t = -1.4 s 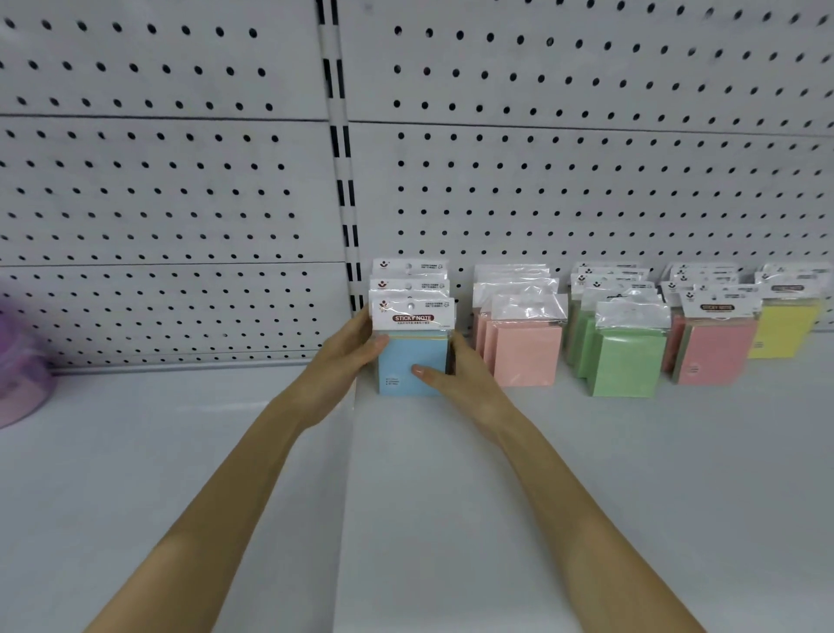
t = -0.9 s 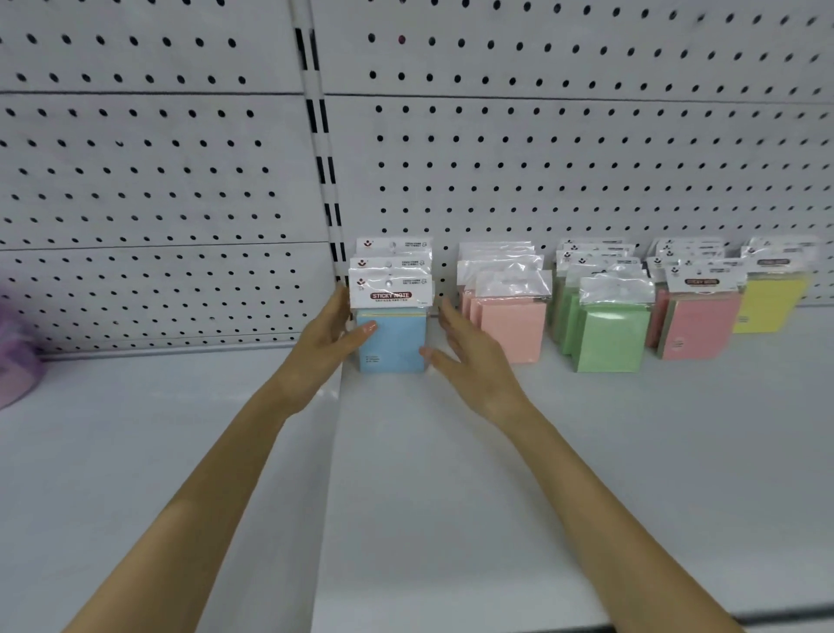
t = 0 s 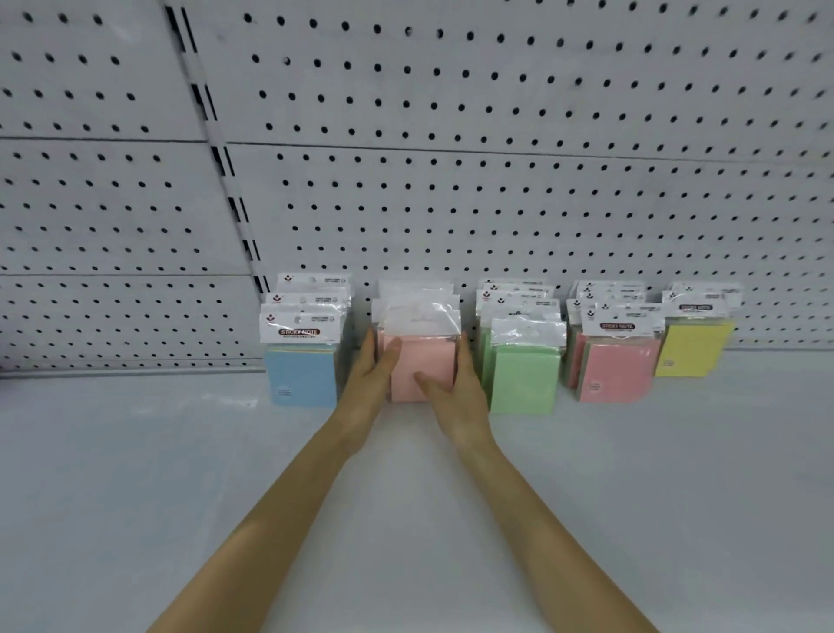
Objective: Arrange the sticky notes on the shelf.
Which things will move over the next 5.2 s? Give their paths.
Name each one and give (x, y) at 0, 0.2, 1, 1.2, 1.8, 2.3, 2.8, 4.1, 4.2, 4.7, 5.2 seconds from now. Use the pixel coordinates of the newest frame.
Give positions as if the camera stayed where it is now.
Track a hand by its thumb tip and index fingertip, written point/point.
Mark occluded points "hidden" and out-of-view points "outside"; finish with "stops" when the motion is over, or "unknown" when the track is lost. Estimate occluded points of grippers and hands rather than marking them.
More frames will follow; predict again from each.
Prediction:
left hand: (398, 336)/(389, 314) (403, 331)/(402, 318) (410, 335)/(407, 324) (405, 342)/(401, 327) (506, 367)/(475, 334) (524, 336)/(488, 326) (509, 347)/(509, 334) (606, 342)/(587, 332) (597, 333)/(583, 327) (604, 350)/(594, 335) (602, 356)/(591, 327)
right hand: (417, 372)/(456, 329) (415, 365)/(444, 329) (417, 361)/(430, 334) (433, 365)/(459, 324) (523, 392)/(550, 344) (513, 376)/(522, 340) (516, 369)/(525, 336) (614, 378)/(628, 349) (612, 372)/(628, 340) (610, 376)/(622, 335) (612, 380)/(623, 337)

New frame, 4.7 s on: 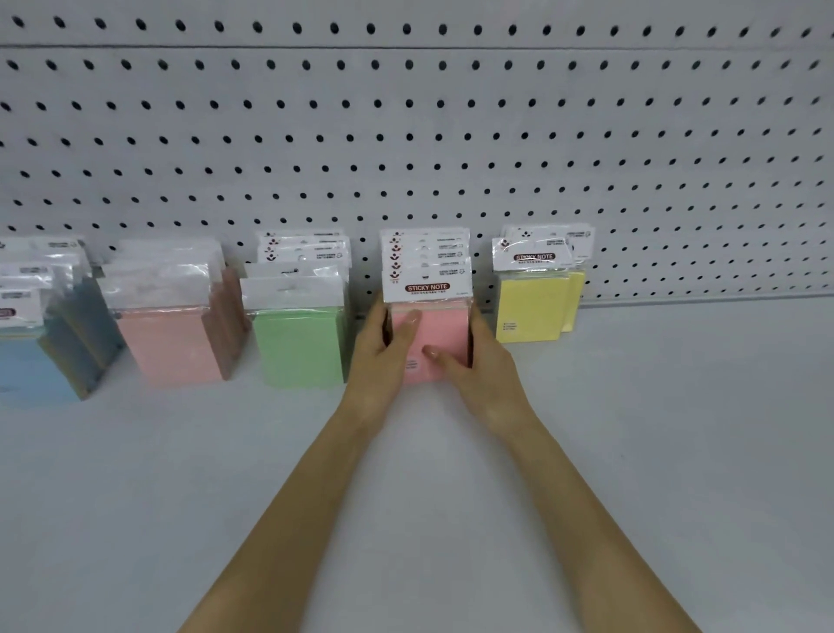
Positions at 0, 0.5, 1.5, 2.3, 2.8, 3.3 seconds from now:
left hand: (414, 315)/(414, 297) (415, 323)/(410, 287) (435, 333)/(380, 299) (548, 286)/(502, 273) (511, 310)/(507, 279) (524, 306)/(500, 282)
right hand: (427, 346)/(451, 295) (431, 350)/(451, 298) (551, 327)/(569, 295) (558, 311)/(558, 277) (549, 313)/(556, 273) (553, 311)/(566, 280)

